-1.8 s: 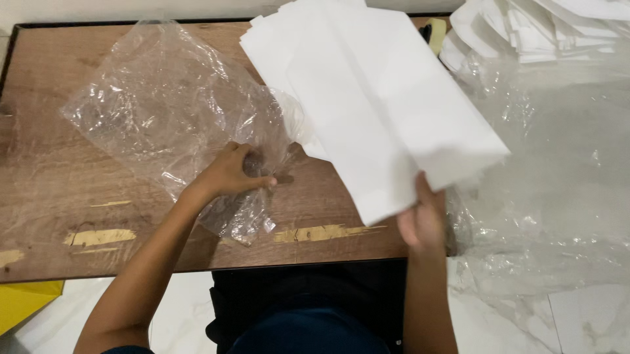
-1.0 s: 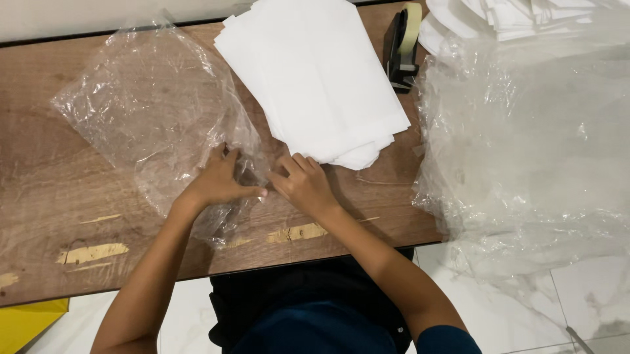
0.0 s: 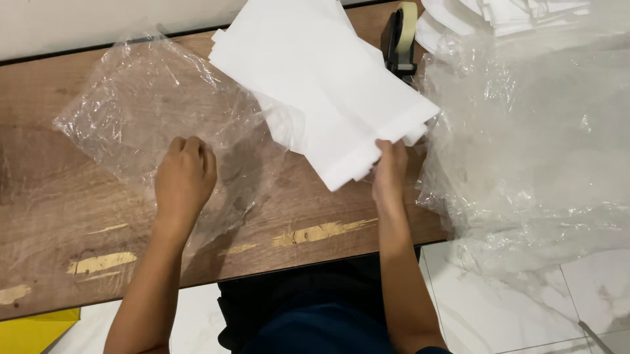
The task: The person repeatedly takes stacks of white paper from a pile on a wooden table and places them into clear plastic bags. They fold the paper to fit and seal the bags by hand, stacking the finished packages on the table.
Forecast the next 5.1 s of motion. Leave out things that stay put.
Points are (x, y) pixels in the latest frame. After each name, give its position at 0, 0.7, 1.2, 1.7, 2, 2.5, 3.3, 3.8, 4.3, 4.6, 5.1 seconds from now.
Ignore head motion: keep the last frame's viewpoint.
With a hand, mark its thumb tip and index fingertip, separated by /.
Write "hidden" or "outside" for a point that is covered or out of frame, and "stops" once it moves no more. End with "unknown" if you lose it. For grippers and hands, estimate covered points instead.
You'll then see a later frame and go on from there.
clear plastic bag: (172, 133) (167, 128) (169, 132) (160, 127) (169, 136) (184, 150) (196, 157) (198, 152) (184, 155) (181, 156) (165, 154)
folded white bag stack: (330, 88) (388, 113) (459, 123) (411, 203) (372, 195) (303, 171) (242, 180) (237, 178) (227, 163) (212, 165) (198, 162)
left hand: (208, 151)/(203, 155) (177, 131)/(170, 139) (220, 135)/(211, 134) (213, 120)/(201, 124) (247, 141)/(236, 140) (276, 142)/(271, 141) (319, 157)/(302, 143) (311, 184)/(294, 166) (268, 209)/(266, 208) (276, 207)/(275, 204) (272, 206)/(269, 202)
right hand: (376, 135)/(383, 133) (436, 143)/(465, 119) (508, 168)/(549, 142) (483, 229)/(496, 215) (435, 218)/(452, 191) (350, 188)/(353, 172) (293, 203)/(312, 170) (292, 196)/(307, 172) (273, 194)/(293, 166) (268, 189)/(265, 186) (261, 182)/(250, 183)

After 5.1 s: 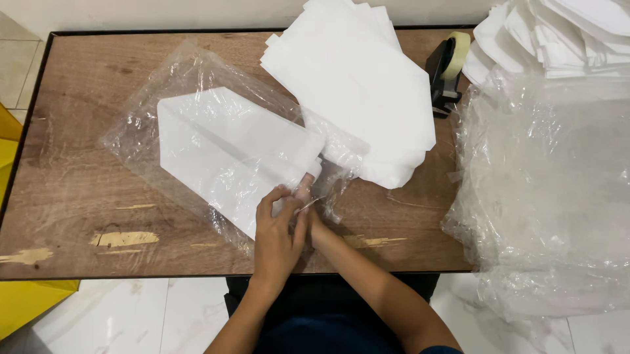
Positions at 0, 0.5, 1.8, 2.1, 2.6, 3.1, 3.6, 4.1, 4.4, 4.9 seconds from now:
clear plastic bag: (226, 148) (220, 146) (216, 147) (216, 143) (213, 142) (217, 141) (211, 150) stops
folded white bag stack: (236, 157) (224, 151) (216, 137) (212, 130) stops
folded white bag stack: (352, 90) (352, 90) (352, 90) (352, 90) (352, 90) (352, 90) (350, 81) (373, 71) (374, 77) (390, 144)
left hand: (304, 211)/(301, 207) (299, 216)/(297, 210) (294, 247)/(288, 250) (298, 253)/(298, 244) (273, 218)/(246, 197) (286, 226)/(267, 227) (347, 243)/(348, 223) (381, 132)/(403, 102) (370, 129)/(396, 118) (318, 195)/(336, 198)
right hand: (291, 185)/(278, 185) (272, 189)/(264, 183) (244, 194)/(251, 190) (245, 195)/(235, 181) (268, 214)/(252, 195) (402, 148)/(406, 140) (422, 136)/(429, 117) (442, 133)/(466, 102) (477, 129)/(417, 120) (462, 136)/(438, 111)

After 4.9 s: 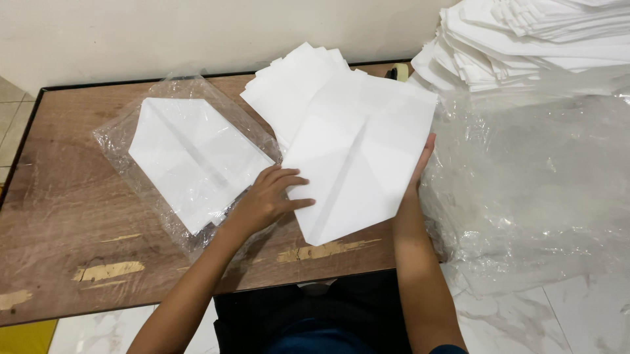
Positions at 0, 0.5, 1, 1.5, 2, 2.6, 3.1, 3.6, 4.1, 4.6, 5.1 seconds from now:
folded white bag stack: (356, 157) (399, 105) (313, 99) (304, 126) (350, 135) (344, 140) (344, 147) (349, 149) (344, 170) (348, 169) (352, 186)
left hand: (296, 203)/(312, 203) (271, 181)/(288, 171) (211, 153)/(259, 96) (288, 181)/(290, 180) (351, 216)/(361, 192) (324, 209)/(303, 194) (327, 206)/(314, 183) (318, 203)/(303, 176) (271, 239)/(272, 208) (261, 221)/(254, 213) (233, 189)/(230, 181)
right hand: (412, 142)/(391, 125) (413, 154)/(410, 124) (331, 158)/(321, 154) (312, 213)/(326, 157) (363, 184)/(373, 171) (361, 180)/(372, 177) (363, 185)/(375, 178) (372, 208)/(379, 191) (373, 219)/(374, 203) (389, 218)/(381, 209) (405, 227)/(399, 225)

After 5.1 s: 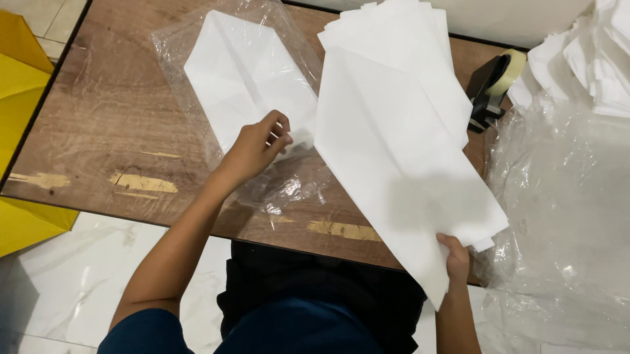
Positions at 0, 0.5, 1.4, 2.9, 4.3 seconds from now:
clear plastic bag: (251, 106) (253, 96) (255, 92) (262, 102) (250, 92)
folded white bag stack: (404, 172) (386, 225) (380, 227) (309, 158) (277, 111)
left hand: (289, 142)/(289, 132) (271, 122)/(290, 127) (262, 158)/(295, 125) (285, 179)/(316, 155) (284, 167)/(284, 165)
right hand: (445, 233)/(439, 228) (451, 270)/(449, 268) (435, 276)/(439, 260) (339, 198)/(340, 183) (313, 163)/(315, 154)

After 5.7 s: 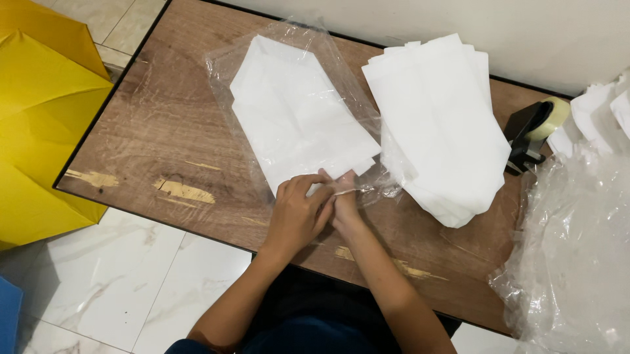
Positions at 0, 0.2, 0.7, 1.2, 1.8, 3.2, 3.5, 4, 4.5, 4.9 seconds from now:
clear plastic bag: (300, 120) (297, 120) (298, 119) (295, 114) (294, 114) (282, 117) stops
folded white bag stack: (303, 118) (297, 117) (296, 109) (292, 107) (294, 106) (288, 110) stops
folded white bag stack: (438, 128) (438, 128) (438, 128) (438, 128) (438, 128) (438, 128) (464, 132) (472, 136) (463, 203) (458, 199)
left hand: (332, 200)/(332, 193) (333, 200)/(333, 193) (338, 202)/(338, 193) (335, 194)/(335, 186) (334, 193)/(333, 186) (331, 189)/(323, 161) (420, 227)/(430, 186) (459, 177)/(487, 170) (333, 220)/(383, 212) (384, 207)/(426, 192)
right hand: (319, 173)/(332, 169) (325, 162)/(320, 162) (318, 150)/(309, 160) (312, 147)/(310, 149) (307, 150)/(318, 155) (470, 200)/(500, 204) (520, 194)/(540, 189) (574, 196)/(509, 166) (600, 205)/(570, 158) (537, 203)/(544, 184)

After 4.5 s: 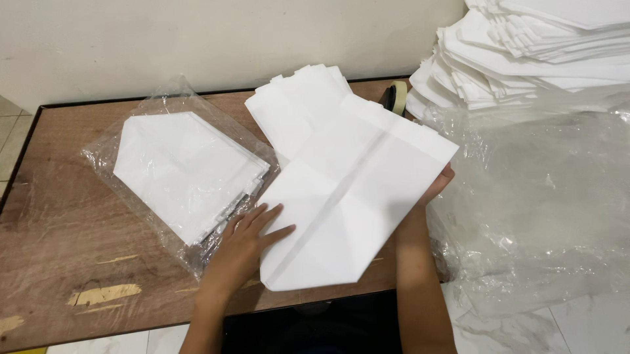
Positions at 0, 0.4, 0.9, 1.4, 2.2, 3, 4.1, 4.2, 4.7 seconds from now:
folded white bag stack: (354, 192) (346, 190) (314, 198) (333, 203) (342, 166) (317, 176) (361, 198) (367, 192) (378, 236)
left hand: (254, 254)/(292, 228) (283, 224)/(305, 197) (288, 149)/(298, 143) (313, 171)/(382, 161) (253, 196)/(277, 168) (276, 206)/(240, 186) (249, 245)/(245, 238) (249, 241)/(247, 233) (225, 220)/(226, 218)
right hand: (436, 152)/(410, 125) (396, 169)/(394, 153) (390, 180)/(420, 155) (390, 204)/(380, 165) (387, 212)/(391, 197) (360, 234)/(362, 214) (422, 249)/(416, 249) (426, 255)/(420, 254) (444, 288)/(442, 286)

